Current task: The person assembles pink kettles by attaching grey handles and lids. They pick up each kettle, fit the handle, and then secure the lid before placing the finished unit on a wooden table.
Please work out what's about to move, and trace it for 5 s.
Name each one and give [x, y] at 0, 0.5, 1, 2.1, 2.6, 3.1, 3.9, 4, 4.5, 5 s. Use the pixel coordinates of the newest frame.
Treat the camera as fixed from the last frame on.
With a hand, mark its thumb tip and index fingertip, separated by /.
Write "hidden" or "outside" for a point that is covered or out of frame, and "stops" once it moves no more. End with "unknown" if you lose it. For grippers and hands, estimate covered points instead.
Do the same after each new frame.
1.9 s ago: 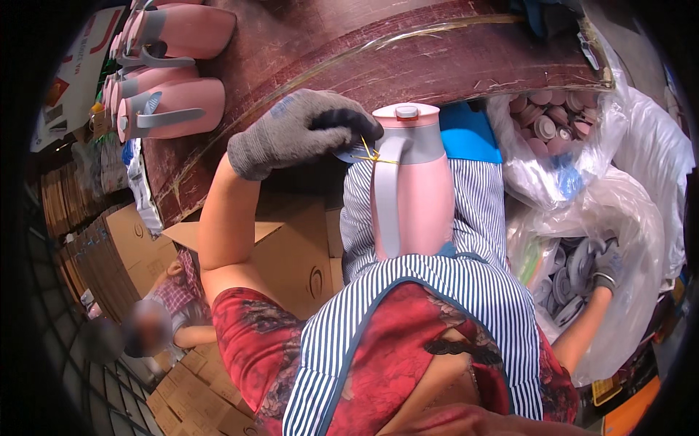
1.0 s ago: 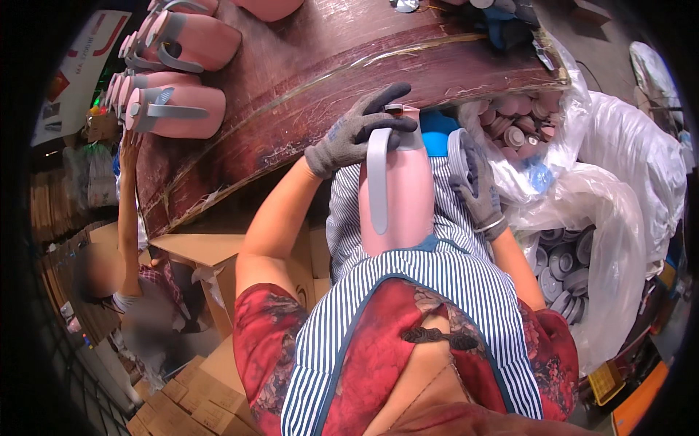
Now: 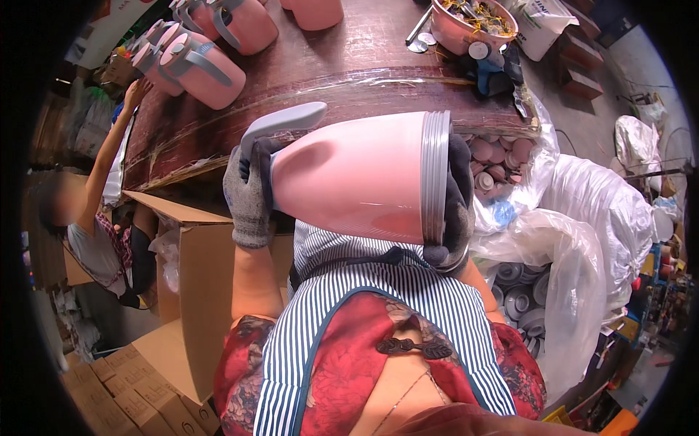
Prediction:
pink kettle with grey handle: [349, 177] [348, 179] [344, 161] [220, 55] [213, 72] stops
pink kettle with grey handle: [316, 13] [316, 13] [316, 13] [316, 13] [307, 20] [299, 83] [354, 172] [367, 195] [382, 190] [361, 186]
round grey kettle base: [436, 178] [430, 174] [433, 154] hidden hidden hidden hidden hidden hidden hidden
pink kettle lid: hidden hidden hidden hidden hidden hidden [383, 145] [378, 182] [398, 163] [417, 184]
left hand: [257, 143]/[268, 143] [269, 129]/[276, 135] [266, 148]/[259, 131] [228, 35]/[225, 10] outside [267, 60]/[235, 38] [333, 194]/[309, 173] [340, 200]/[322, 173] [364, 195]/[350, 166] [373, 194]/[367, 163]
right hand: [417, 255]/[429, 166] [424, 244]/[417, 163] [438, 138]/[392, 123] [417, 123]/[422, 97] [489, 188]/[493, 183] [482, 151]/[497, 157] [397, 178]/[420, 114] [393, 229]/[360, 128] [391, 189]/[396, 111] [427, 165]/[418, 136]

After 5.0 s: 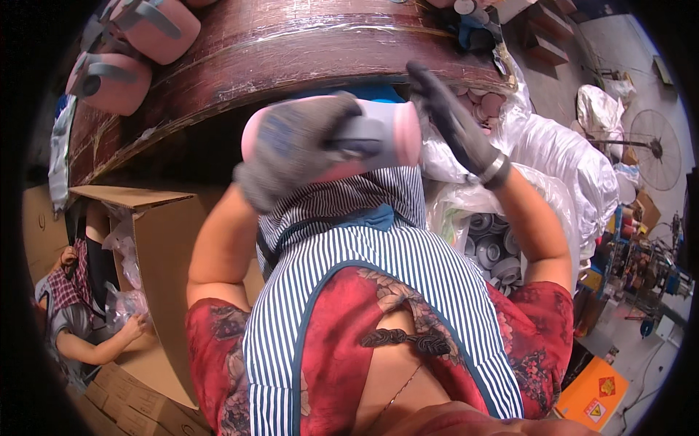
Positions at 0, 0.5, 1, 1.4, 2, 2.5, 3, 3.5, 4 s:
pink kettle with grey handle: [333, 138] [306, 189] [304, 135] [310, 147] [333, 156] [342, 154] [349, 157] [351, 157] [344, 171]
pink kettle lid: [407, 133] [374, 200] [408, 88] [351, 64] [345, 67] [342, 64] [355, 67] [361, 57] hidden
round tag with yellow string: hidden hidden hidden hidden [480, 14] [436, 41] [374, 92] [374, 83] [358, 65]
left hand: [364, 144]/[356, 110] [346, 157]/[342, 119] [347, 109]/[341, 64] [300, 105]/[299, 78] [315, 121]/[309, 99] [307, 119]/[315, 106] [335, 127]/[329, 104] [274, 77]/[298, 66] [341, 67]/[352, 51]
right hand: [423, 112]/[407, 83] [405, 247]/[366, 230] [491, 164]/[496, 132] [443, 78]/[452, 61] [376, 86]/[369, 60] [448, 34]/[442, 26] [386, 97]/[394, 76] [389, 89]/[390, 76] [367, 62]/[383, 31]

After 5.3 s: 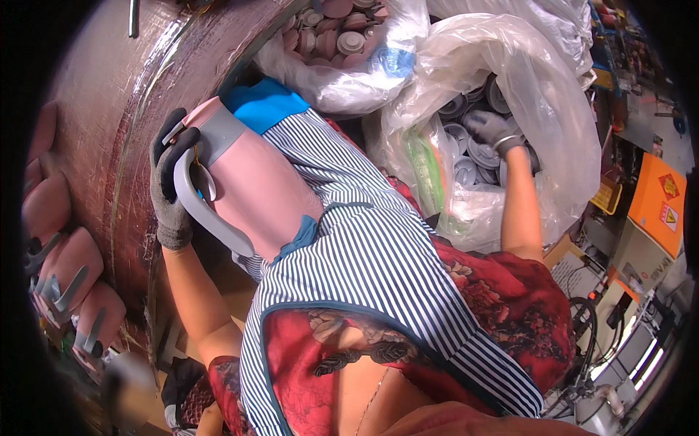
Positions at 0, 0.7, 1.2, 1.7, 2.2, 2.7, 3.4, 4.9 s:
pink kettle with grey handle: [251, 183] [193, 232] [211, 232] [198, 241] [188, 240] [96, 286] hidden [80, 311]
round grey kettle base: [481, 136] [326, 119] [265, 137] [199, 248] hidden hidden hidden hidden
pink kettle lid: [194, 116] hidden hidden hidden [133, 343] [72, 331] hidden hidden
round tag with yellow string: [204, 181] [150, 298] [169, 304] [149, 294] hidden hidden hidden hidden
left hand: [199, 166]/[193, 133] [142, 308]/[140, 302] [164, 308]/[164, 302] [146, 298]/[148, 288] [175, 334]/[170, 336] [80, 303]/[69, 294] unknown
right hand: [464, 121]/[466, 115] [363, 101]/[359, 64] [282, 174]/[251, 123] [269, 291]/[164, 225] [214, 171]/[197, 188] [212, 121]/[203, 152] [239, 92]/[232, 106] unknown

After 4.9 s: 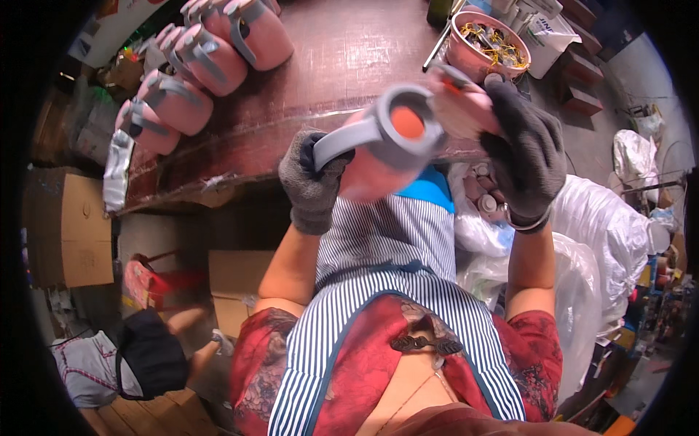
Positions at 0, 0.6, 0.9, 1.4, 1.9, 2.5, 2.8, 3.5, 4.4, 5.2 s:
pink kettle with grey handle: [382, 147] [387, 243] [381, 211] [425, 227] [411, 215] [396, 204] [379, 179] [384, 186] [401, 144] [401, 164]
pink kettle lid: [464, 104] [429, 230] [435, 199] [484, 214] [477, 207] [417, 143] [377, 113] [386, 121] [405, 87] [407, 115]
round tag with yellow string: hidden hidden hidden hidden hidden hidden [457, 124] [407, 184] [397, 133] [358, 163]
blue and black cloth: [502, 106] [502, 106] [502, 106] [502, 106] [502, 106] [502, 106] [480, 108] [466, 127] stops
left hand: [350, 151]/[332, 144] [380, 214]/[367, 190] [398, 219]/[388, 192] [401, 197]/[392, 175] [430, 235]/[413, 212] [384, 188]/[380, 189] [334, 172]/[354, 172] [385, 194]/[381, 165] [383, 155]/[389, 130] [345, 145]/[345, 120]
right hand: [492, 140]/[498, 105] [450, 265]/[414, 209] [436, 221]/[451, 156] [450, 219]/[474, 157] [460, 208]/[455, 156] [419, 138]/[410, 118] [453, 161]/[457, 129] [406, 180]/[410, 164] [400, 132]/[407, 90] [500, 299]/[510, 294]

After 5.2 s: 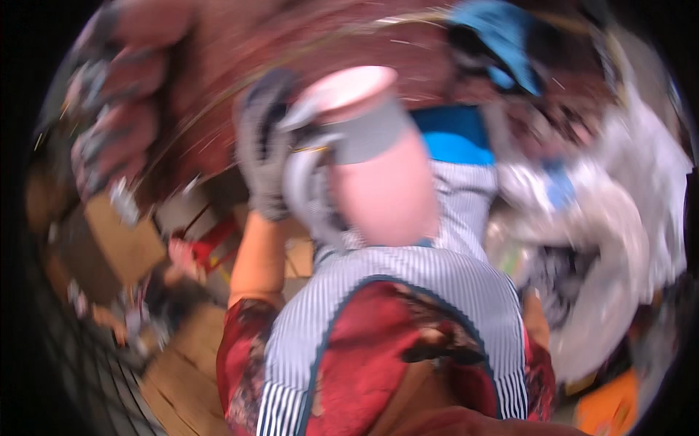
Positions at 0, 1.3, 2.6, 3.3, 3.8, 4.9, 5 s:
pink kettle with grey handle: [374, 163] [280, 216] [219, 233] [122, 187] stops
pink kettle with grey handle: outside outside outside outside outside [241, 100] [263, 127]
pink kettle lid: [345, 89] hidden [142, 324] [81, 209] [91, 221] stops
blue and black cloth: [494, 44] [494, 44] [494, 44] [486, 37] outside [534, 6] [534, 6]
left hand: [289, 132]/[272, 96] [218, 248]/[214, 244] [228, 307]/[216, 317] [108, 199]/[92, 190] [197, 120]/[196, 91] [240, 197]/[221, 171] [223, 205]/[203, 162]
right hand: [548, 242]/[560, 233] [470, 121]/[479, 85] [386, 117]/[358, 131] [451, 102]/[469, 61] [539, 18]/outside [590, 139]/[585, 127] [557, 129]/[559, 122]

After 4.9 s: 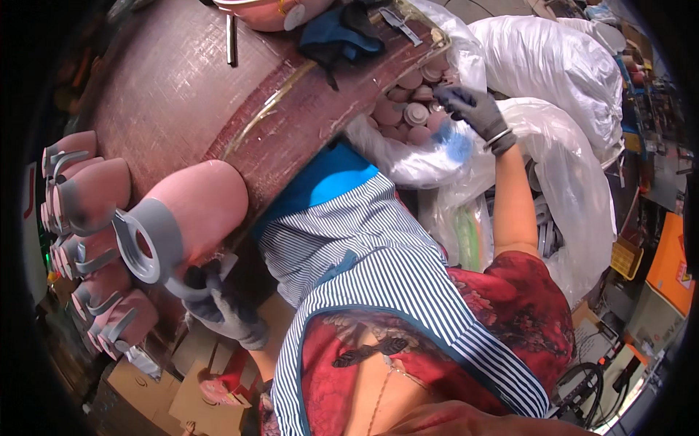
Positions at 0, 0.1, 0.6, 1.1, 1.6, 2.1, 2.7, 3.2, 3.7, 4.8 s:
pink kettle with grey handle: [186, 216] [203, 226] [212, 237] [311, 294] [317, 318] [319, 292] [305, 272] [330, 269] [323, 282] [273, 250]
pink kettle lid: hidden hidden hidden [373, 173] [339, 297] [332, 262] [336, 212] [347, 215] [295, 214] [231, 205]
round tag with yellow string: hidden hidden hidden hidden hidden hidden hidden hidden [255, 81] [293, 132]
left hand: [211, 281]/[193, 271] [200, 288]/[179, 267] [208, 312]/[191, 291] [280, 297]/[253, 269] [304, 315]/[282, 286] [316, 291]/[289, 270] [340, 270]/[305, 259] [342, 265]/[314, 238] [298, 275]/[281, 248] [253, 276]/[257, 248]
right hand: [446, 97]/[440, 91] [429, 110]/[429, 103] [381, 121]/[381, 110] [420, 174]/[398, 141] [369, 309]/[298, 301] [357, 283]/[286, 243] [322, 220]/[289, 183] [345, 218]/[305, 201] [292, 223]/[261, 199] [329, 113]/[319, 101]

